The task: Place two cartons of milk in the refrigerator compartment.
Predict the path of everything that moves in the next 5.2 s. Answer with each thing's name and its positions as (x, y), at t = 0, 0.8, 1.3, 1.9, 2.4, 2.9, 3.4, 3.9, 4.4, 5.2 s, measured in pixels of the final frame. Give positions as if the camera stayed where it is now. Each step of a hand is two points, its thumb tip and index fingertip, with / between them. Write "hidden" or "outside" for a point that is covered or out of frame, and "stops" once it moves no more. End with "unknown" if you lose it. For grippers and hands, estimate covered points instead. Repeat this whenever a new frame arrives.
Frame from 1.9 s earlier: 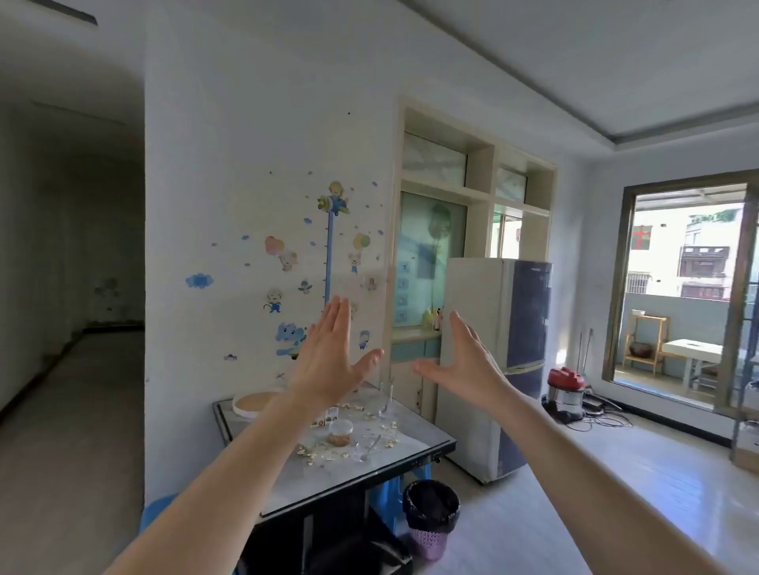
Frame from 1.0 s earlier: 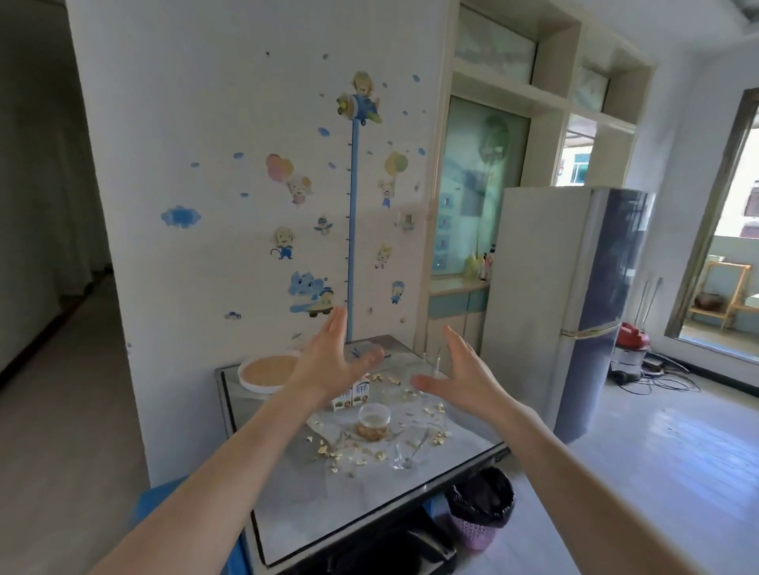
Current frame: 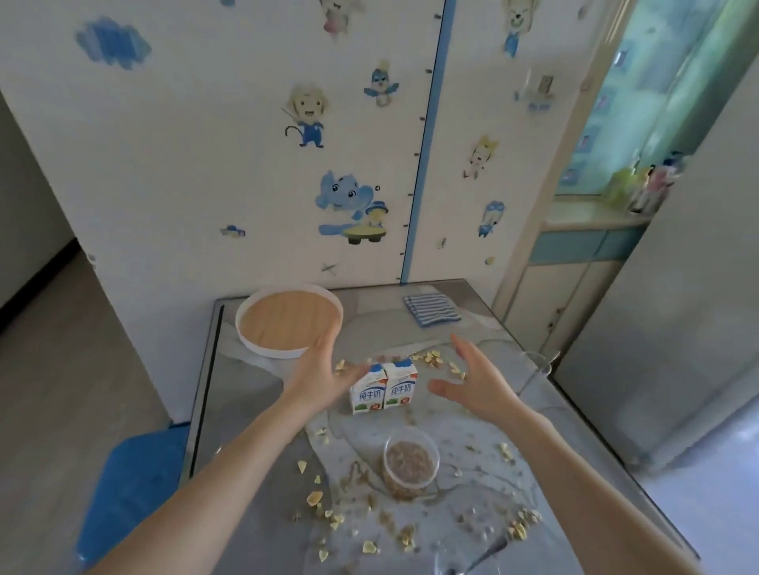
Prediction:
white and blue milk carton: (368, 389) (366, 389) (374, 375) (415, 304) (507, 283) outside outside outside outside outside
white and blue milk carton: (400, 383) (399, 383) (410, 369) (471, 295) (598, 287) outside outside outside outside outside
left hand: (371, 364)/(337, 313) (370, 397)/(359, 374) (376, 381)/(365, 361) (421, 298)/(414, 279) (520, 277)/(508, 239) outside outside outside outside outside
right hand: (422, 381)/(451, 332) (401, 399)/(398, 378) (409, 380)/(407, 363) (478, 301)/(467, 280) (617, 296)/(590, 262) outside outside outside outside outside

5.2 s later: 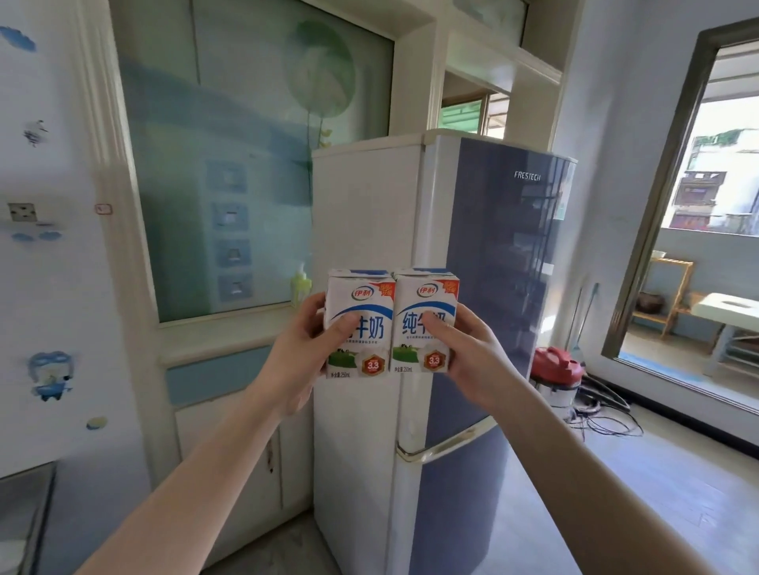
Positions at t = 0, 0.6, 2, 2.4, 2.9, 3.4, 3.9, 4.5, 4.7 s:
white and blue milk carton: (359, 324) (349, 289) (384, 287) (390, 295) (387, 305) (387, 337) (405, 353) (412, 363) (411, 366)
white and blue milk carton: (425, 321) (397, 289) (379, 249) (386, 255) (382, 262) (385, 294) (401, 311) (400, 326) (399, 329)
blue-grey upper refrigerator door: (498, 290) (498, 290) (498, 290) (498, 290) (498, 290) (498, 290) (498, 290) (498, 290) (460, 295)
left hand: (356, 315)/(351, 294) (347, 280)/(343, 267) (391, 273)/(371, 259) (400, 291)/(380, 266) (395, 301)/(377, 274) (397, 334)/(378, 306) (411, 352)/(392, 324) (419, 361)/(393, 339) (422, 364)/(391, 343)
right hand: (423, 317)/(417, 300) (398, 286)/(395, 274) (401, 252)/(375, 255) (402, 260)/(383, 267) (400, 269)/(382, 278) (408, 311)/(393, 315) (455, 414)/(449, 419) (444, 428)/(435, 447) (442, 426)/(428, 442)

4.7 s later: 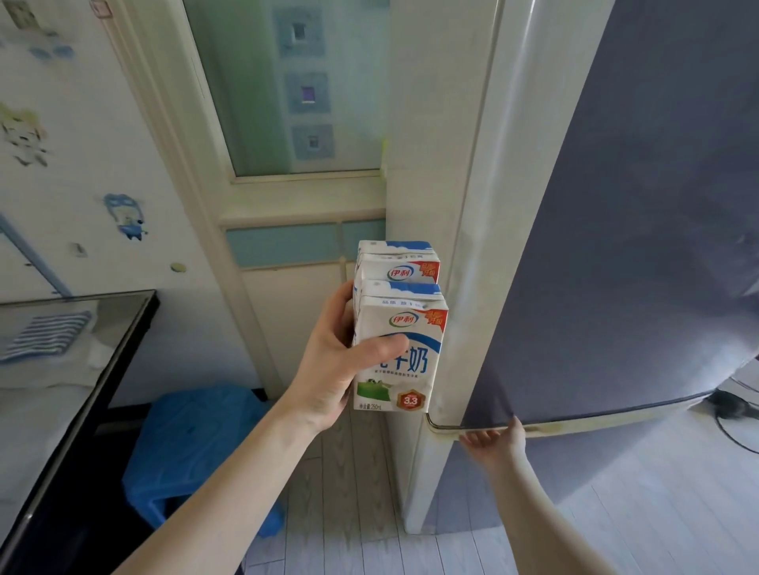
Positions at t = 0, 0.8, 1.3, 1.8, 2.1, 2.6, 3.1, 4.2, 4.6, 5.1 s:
white and blue milk carton: (398, 349) (378, 378) (381, 455) outside outside outside (755, 414) (685, 174) (656, 131) (620, 132)
white and blue milk carton: (398, 264) (388, 285) (401, 337) (513, 458) (575, 509) (693, 553) (740, 258) (581, 160) (588, 131) (565, 137)
blue-grey upper refrigerator door: (617, 202) (624, 208) (715, 276) outside outside outside stops
left hand: (409, 359)/(388, 284) (378, 388)/(374, 302) (397, 473)/(397, 342) outside/(476, 440) outside/(518, 474) outside/(606, 510) outside/(670, 271) (570, 145)/(558, 141) (578, 115)/(570, 111) (558, 124)/(549, 120)
right hand: (501, 409)/(476, 416) (506, 406)/(475, 409) (566, 510)/(533, 502) outside outside (688, 555)/(635, 506) (746, 335)/outside (701, 146)/(679, 132) (658, 96)/(643, 98) (616, 109)/(612, 99)

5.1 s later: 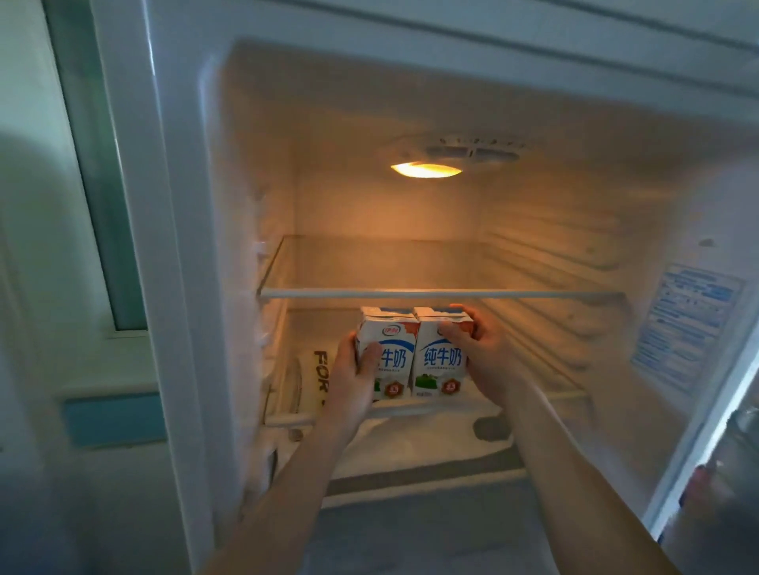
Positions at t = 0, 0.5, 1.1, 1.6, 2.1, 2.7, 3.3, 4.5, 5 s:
white and blue milk carton: (441, 352) (438, 355) (438, 335) (433, 319) (432, 318) (429, 315) (431, 321) stops
white and blue milk carton: (387, 353) (385, 355) (390, 336) (389, 321) stops
left hand: (377, 339)/(377, 329) (390, 365)/(368, 318) (395, 344)/(377, 305) (393, 328)/(379, 307) (393, 331)/(379, 307) (391, 330)/(376, 308) (400, 365)/(365, 322) outside unknown
right hand: (439, 325)/(440, 311) (427, 361)/(436, 330) (425, 339)/(432, 313) (423, 323)/(429, 308) (424, 326)/(431, 310) (422, 326)/(427, 309) (448, 361)/(470, 335) outside unknown

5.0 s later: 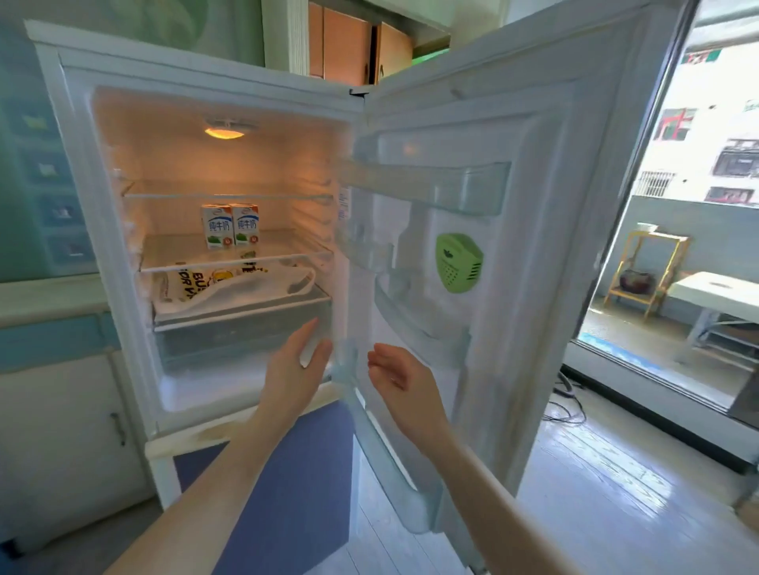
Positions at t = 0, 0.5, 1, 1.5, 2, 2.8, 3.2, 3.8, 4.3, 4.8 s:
blue-grey upper refrigerator door: (474, 273) (474, 273) (459, 283) (441, 294) (363, 278) (268, 253) (253, 250) (246, 235) (249, 230) (246, 227)
left hand: (327, 341)/(314, 315) (469, 342)/(454, 293) (490, 354)/(468, 299) (466, 349)/(408, 291) (377, 370)/(318, 282) (178, 316)/(162, 263) (114, 292)/(116, 256) (100, 260)/(90, 243) (100, 250)/(97, 237) (101, 250)/(99, 240)
right hand: (372, 370)/(366, 348) (534, 357)/(536, 348) (557, 350)/(548, 322) (510, 358)/(502, 336) (398, 358)/(389, 338) (255, 324)/(242, 280) (242, 305)/(246, 266) (221, 290)/(210, 260) stops

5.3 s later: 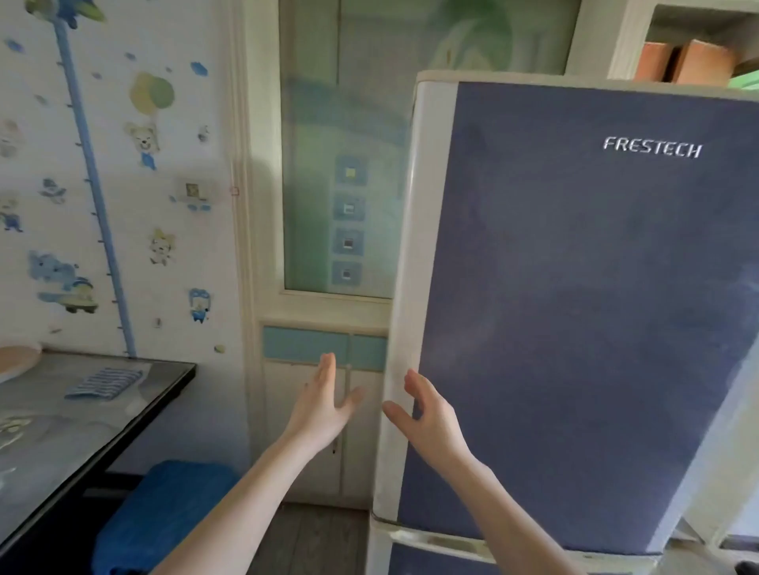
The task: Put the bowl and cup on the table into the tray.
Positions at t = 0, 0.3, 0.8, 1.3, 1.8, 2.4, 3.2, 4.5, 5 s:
left hand: (365, 385)/(330, 345) (253, 441)/(210, 397) outside outside outside outside outside outside outside
right hand: (383, 403)/(405, 366) (258, 452)/(303, 401) outside outside outside outside outside outside outside

